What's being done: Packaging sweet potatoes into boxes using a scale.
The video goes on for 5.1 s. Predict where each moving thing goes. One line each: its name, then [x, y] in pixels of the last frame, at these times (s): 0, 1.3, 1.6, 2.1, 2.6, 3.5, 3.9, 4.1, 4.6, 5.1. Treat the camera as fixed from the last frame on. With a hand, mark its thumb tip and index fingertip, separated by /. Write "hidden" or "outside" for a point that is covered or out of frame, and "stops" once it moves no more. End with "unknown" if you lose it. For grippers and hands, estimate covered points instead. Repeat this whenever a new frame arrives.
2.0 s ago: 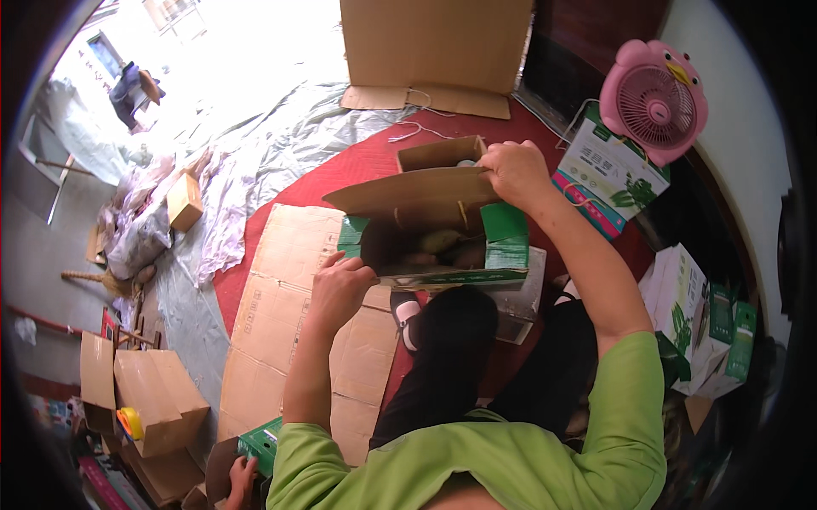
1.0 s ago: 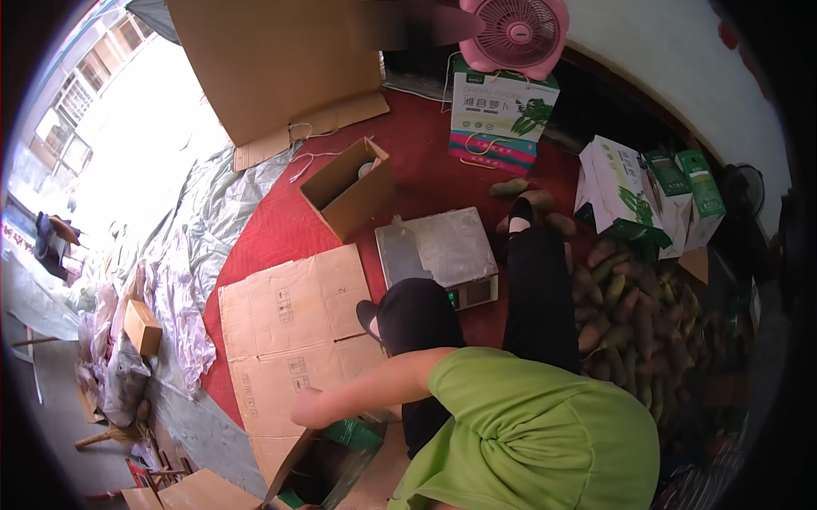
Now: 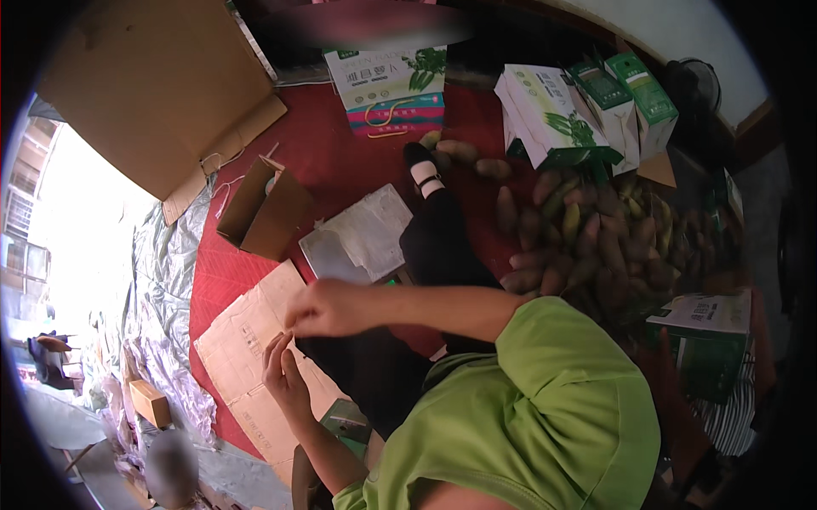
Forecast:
pink duck-shaped fan: [377, 18] [377, 18] [377, 18] [377, 18] [377, 18] outside outside stops
left hand: [284, 348]/[290, 337] [303, 154]/[312, 153] [277, 25]/[288, 28] outside outside outside outside outside outside outside
right hand: [297, 333]/[292, 327] [429, 165]/[422, 152] [307, 233]/[303, 232] [293, 209]/[292, 210] [306, 179]/[306, 181] [325, 191]/[326, 194] [360, 232]/[363, 235] [380, 142]/[383, 149] outside outside

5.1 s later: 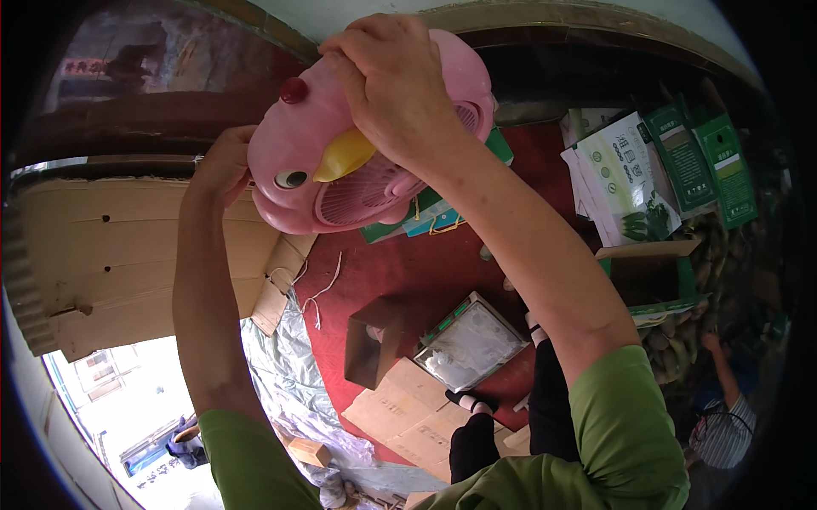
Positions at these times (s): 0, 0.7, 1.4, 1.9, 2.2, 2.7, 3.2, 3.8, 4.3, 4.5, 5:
pink duck-shaped fan: [368, 134] [358, 139] [352, 137] [351, 140] [354, 148] [341, 299] [480, 408] stops
left hand: [279, 144]/[291, 135] [283, 141]/[286, 126] [276, 155]/[286, 127] [275, 157]/[275, 135] [271, 144]/[274, 124] [337, 297]/[342, 293] [501, 380]/[502, 375] [448, 376]/[450, 369] [456, 397]/[456, 393] [468, 400]/[469, 395] [477, 384]/[477, 378]
right hand: [337, 65]/[331, 60] [345, 55]/[343, 47] [343, 54]/[340, 46] [342, 50]/[342, 44] [350, 47]/[347, 42] [384, 25]/[375, 8] [495, 308]/[494, 302] [517, 251]/[518, 235] [549, 253]/[548, 233] [640, 272]/[648, 246] [671, 305]/[676, 293]

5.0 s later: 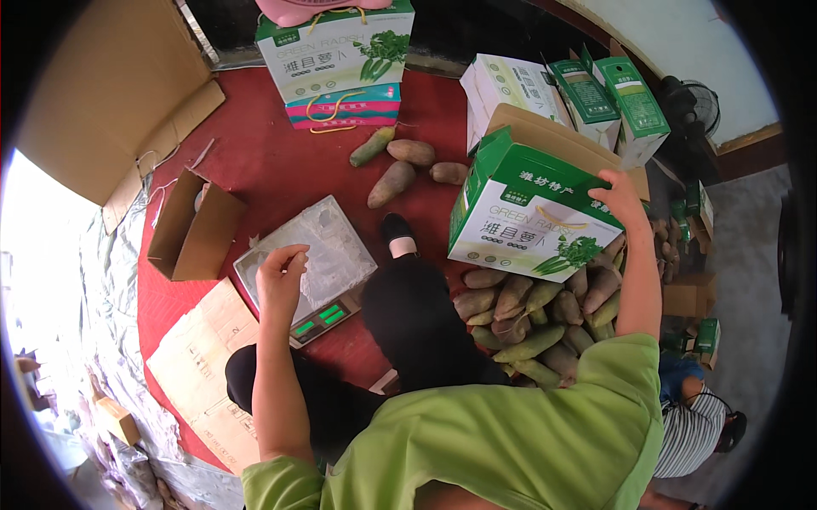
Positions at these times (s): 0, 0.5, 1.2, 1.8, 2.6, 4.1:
green and white gift box: [539, 204] [458, 130] [272, 242] [271, 240] [274, 237] [268, 249]
green sweet potato: hidden hidden hidden [522, 349] [522, 349] [280, 269]
left hand: [301, 256]/[304, 249] [258, 281]/[253, 264] [260, 330]/[242, 298] [245, 323]/[244, 319] [250, 322]/[247, 317] [251, 332]/[252, 329]
right hand: [592, 194]/[596, 183] [519, 116]/[524, 99] [290, 285]/[285, 277] [504, 264]/[504, 259] [531, 310]/[527, 307] [258, 258]/[260, 258]

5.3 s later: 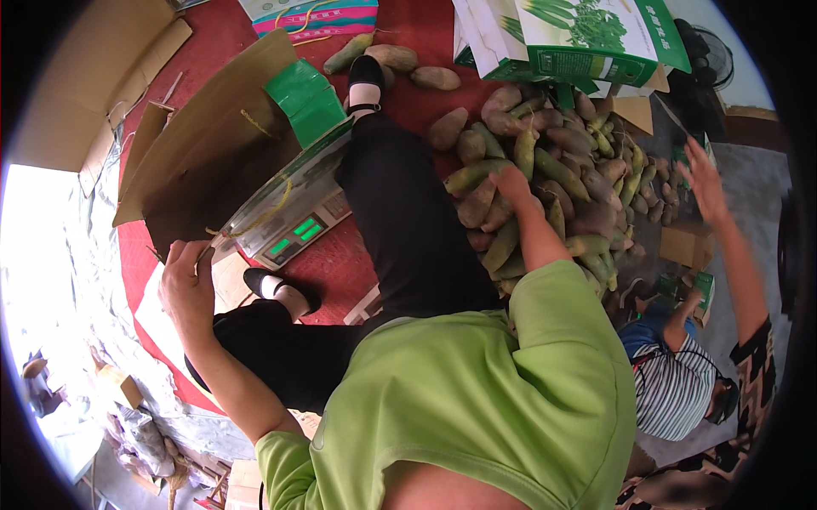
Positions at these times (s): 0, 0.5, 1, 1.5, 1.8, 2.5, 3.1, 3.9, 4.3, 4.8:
green and white gift box: [236, 159] [231, 164] [222, 174] [210, 181] [221, 175] [238, 165] [230, 166] [218, 174] [207, 179] [218, 174]
plump brown sweet potato: [476, 204] [470, 199] [420, 162] [209, 151] [213, 205] hidden hidden hidden hidden hidden
brown sweet potato: hidden [530, 219] [530, 219] [530, 219] [530, 219] [530, 219] [533, 207] [412, 46] [200, 169] hidden
right hand: [488, 177]/[501, 172] [462, 190]/[480, 176] [472, 149]/[484, 118] [234, 145]/[208, 106] [213, 194]/[196, 171] [504, 146]/[513, 132] [516, 219]/[533, 202] [412, 80]/[442, 11] [232, 163]/[179, 151] [240, 133]/[221, 118]

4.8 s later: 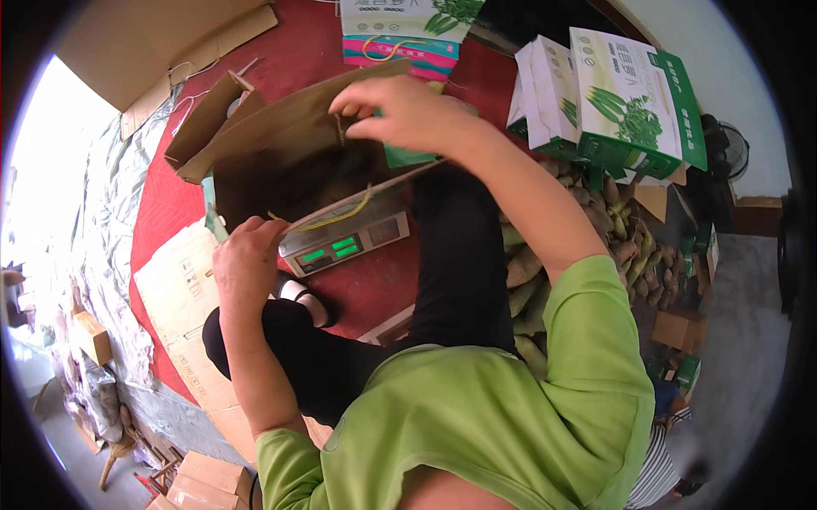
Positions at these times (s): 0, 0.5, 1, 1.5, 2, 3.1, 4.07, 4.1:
green and white gift box: [313, 159] [330, 158] [330, 153] [318, 152] [308, 153] [327, 156] stops
tapered green sweet potato: hidden [544, 299] [557, 279] [544, 266] [545, 224] [314, 187] stops
right hand: [355, 130]/[338, 109] [536, 218]/[540, 207] [548, 280]/[568, 284] [536, 280]/[555, 267] [537, 234]/[552, 213] [510, 126]/[504, 125] [511, 294]/[534, 298] [512, 295]/[535, 299]

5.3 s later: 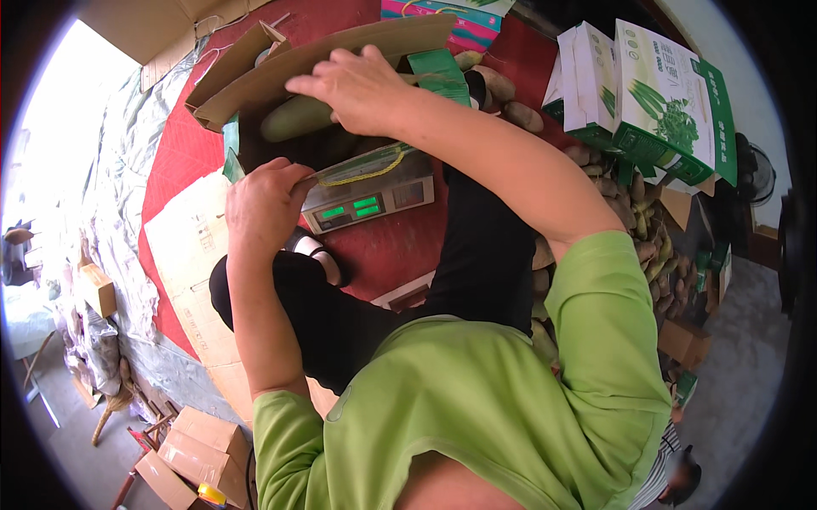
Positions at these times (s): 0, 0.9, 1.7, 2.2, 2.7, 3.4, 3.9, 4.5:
green and white gift box: [334, 108] [354, 112] [354, 116] [340, 111] [337, 112] [343, 109] [363, 110] [367, 114]
long green sweet potato: [299, 119] [319, 130] stops
thick green sweet potato: [540, 215] [540, 215] [546, 217] [545, 185] [561, 66] [372, 113] stops
left hand: [309, 180]/[308, 176] [298, 178]/[295, 166] [305, 179]/[297, 176] [310, 178]/[300, 179] [310, 177]/[301, 178] [303, 173]/[295, 171] [299, 173]/[294, 165] [285, 164]/[283, 155]
right hand: [339, 106]/[299, 87] [544, 227]/[555, 217] [519, 223]/[511, 208] [527, 209]/[536, 186] [579, 73]/[604, 39] [376, 79]/[362, 54] [546, 203]/[551, 194] [539, 250]/[555, 259]

